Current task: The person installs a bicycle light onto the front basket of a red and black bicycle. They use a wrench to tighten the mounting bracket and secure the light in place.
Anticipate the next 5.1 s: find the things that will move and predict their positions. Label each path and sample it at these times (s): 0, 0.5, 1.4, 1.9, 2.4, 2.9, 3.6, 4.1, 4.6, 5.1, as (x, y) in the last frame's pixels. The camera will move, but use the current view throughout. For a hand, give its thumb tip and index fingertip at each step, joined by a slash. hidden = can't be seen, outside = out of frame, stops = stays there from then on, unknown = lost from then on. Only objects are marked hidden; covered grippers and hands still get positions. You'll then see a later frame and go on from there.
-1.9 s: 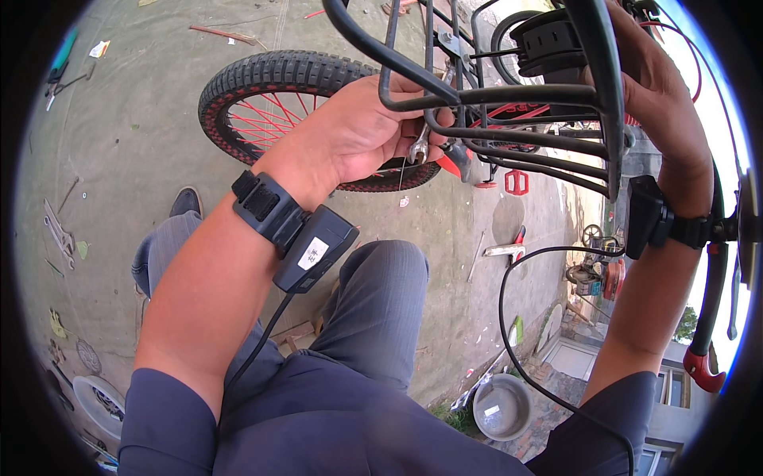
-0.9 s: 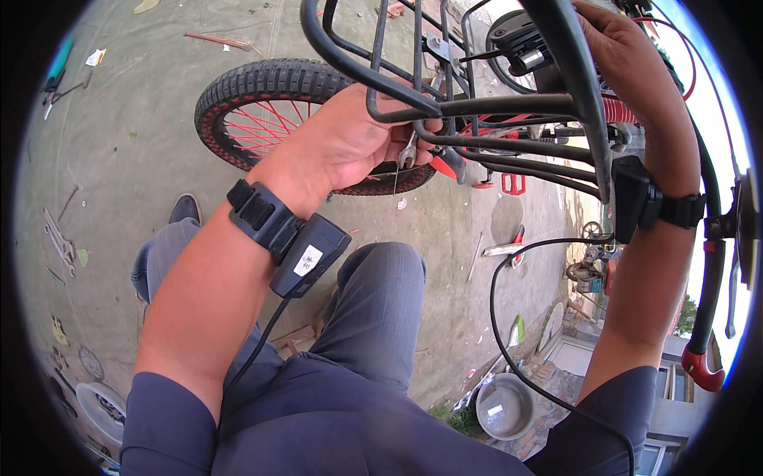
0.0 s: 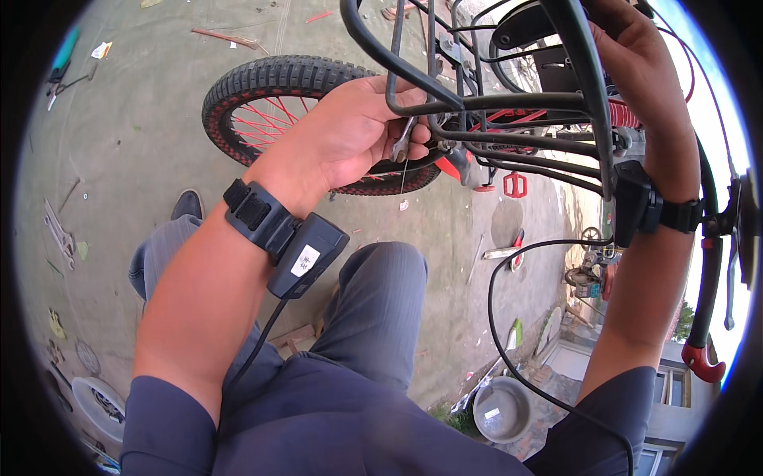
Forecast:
silver open-end wrench: (411, 123) (402, 118) (398, 114) (397, 114) (395, 112) (401, 111) stops
black folding multi-tool: (527, 24) (544, 33) (543, 33) (546, 33) (536, 26) (526, 16) (521, 20) (533, 26) (534, 33) (537, 21)
left hand: (424, 90)/(432, 99) (402, 83)/(418, 91) (402, 81)/(420, 87) (398, 78)/(424, 79) (383, 54)/(420, 81) (407, 75)/(428, 80) stops
right hand: (555, 15)/outside (560, 36)/(551, 1) (569, 42)/(562, 7) (567, 42)/(559, 6) (564, 44)/(556, 4) (553, 22)/outside outside (551, 43)/outside (543, 26)/(548, 20) outside

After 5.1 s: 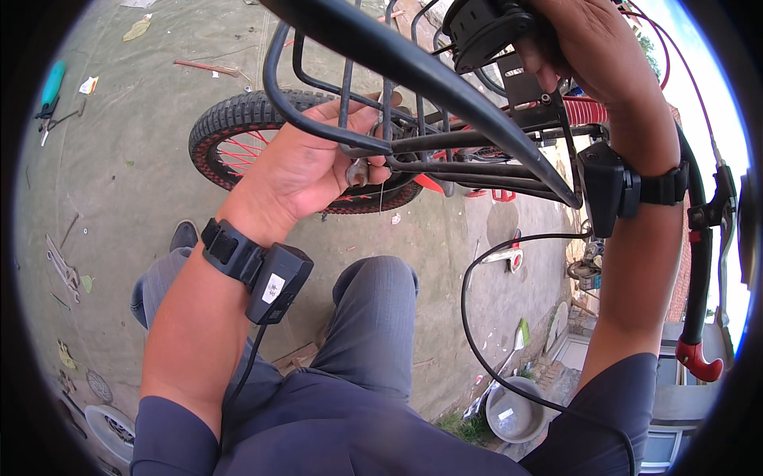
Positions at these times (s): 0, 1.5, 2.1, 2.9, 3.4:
right hand: outside (529, 35)/outside outside outside/(497, 1) outside/(501, 11)

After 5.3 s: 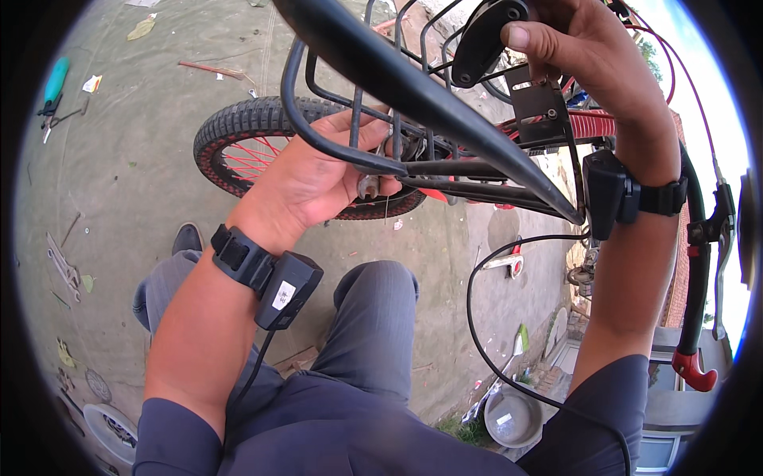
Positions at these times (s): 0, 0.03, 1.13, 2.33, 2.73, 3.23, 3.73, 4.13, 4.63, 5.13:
silver open-end wrench: (378, 152) (379, 152) (382, 154) (379, 154) (387, 157) (379, 156) (380, 158) (398, 150) hidden hidden
black folding multi-tool: (484, 42) (481, 42) (504, 54) (502, 52) (512, 46) (486, 41) (491, 48) (496, 53) (491, 54) (500, 53)
left hand: (380, 123)/(400, 113) (379, 123)/(401, 113) (381, 124)/(402, 113) (382, 122)/(402, 114) (386, 125)/(406, 115) (385, 120)/(396, 125) (387, 125)/(405, 115) (403, 130)/(417, 126) (409, 131)/(422, 122) (406, 130)/(419, 121)
right hand: (491, 21)/(493, 3) (487, 14)/(495, 5) (516, 12)/(508, 17) (512, 39)/(510, 22) outside/(488, 2) (490, 32)/outside (506, 1)/(514, 33) (511, 25)/(495, 34) (537, 78)/(517, 47) outside/(499, 1)

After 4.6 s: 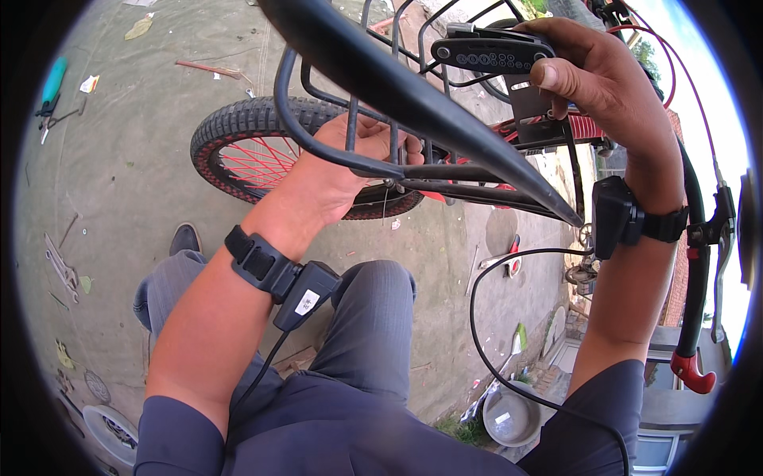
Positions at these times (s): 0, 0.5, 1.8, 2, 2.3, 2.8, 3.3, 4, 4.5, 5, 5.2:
black folding multi-tool: (490, 54) (499, 53) (483, 44) (489, 47) (494, 50) (495, 50) (493, 58) (492, 71) (477, 72) stops
right hand: (536, 77)/(516, 46) outside/(498, 0) outside/(521, 36) outside/(513, 20) (513, 7)/(510, 21) (523, 71)/(515, 24) (519, 62)/(524, 31) (488, 71)/(489, 48) (500, 133)/(467, 38) (508, 117)/(444, 29) (523, 102)/(453, 44)

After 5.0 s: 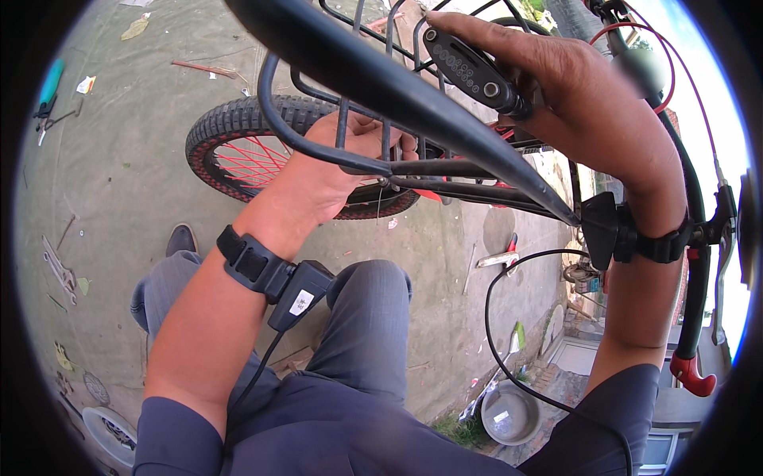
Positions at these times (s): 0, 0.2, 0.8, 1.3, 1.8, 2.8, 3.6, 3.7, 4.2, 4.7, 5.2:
silver open-end wrench: hidden hidden hidden hidden (308, 71) hidden (302, 185) (278, 186) (298, 258) (419, 271) (457, 259)
black folding multi-tool: (472, 71) (476, 74) (444, 28) (451, 29) (581, 30) (613, 80) (573, 225) (559, 218) (441, 267) (430, 283) (419, 300)
left hand: (401, 127)/(414, 118) (403, 126)/(415, 117) (400, 127)/(412, 122) (397, 127)/(410, 120) (286, 64)/(332, 87) (299, 72)/(324, 85) (303, 171)/(316, 170) (287, 169)/(299, 164) (308, 264)/(310, 249) (418, 284)/(413, 275) (404, 304)/(384, 277)
right hand: (504, 116)/(439, 25) (520, 100)/(448, 41) (423, 53)/(468, 27) outside/(460, 17) unknown

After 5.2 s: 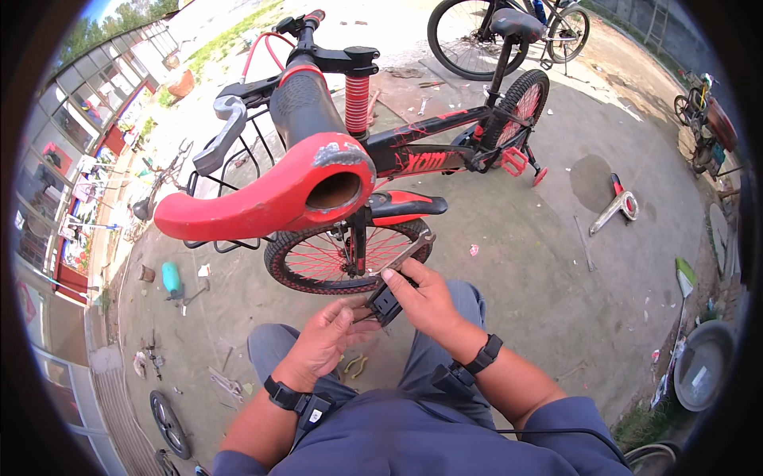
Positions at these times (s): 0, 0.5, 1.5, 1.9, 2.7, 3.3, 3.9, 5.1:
silver open-end wrench: (401, 259) (392, 252) (359, 195) (348, 177) (327, 167) (339, 181) (330, 186) (329, 184)
black folding multi-tool: (384, 303) (354, 297) (178, 219) (235, 191) (244, 182) (259, 176) (261, 172) hidden
left hand: (345, 307)/(365, 297) (363, 314)/(354, 283) (163, 194)/(189, 199) (226, 161)/(235, 177) (245, 151)/(255, 171) (254, 149)/(267, 168) (258, 140)/(273, 161) (278, 183)/(276, 149)
right hand: (388, 274)/(379, 270) (373, 259)/(362, 266) (364, 197)/(353, 183) (347, 184)/(340, 164) (332, 173)/(325, 150) (324, 160)/(320, 142) stops

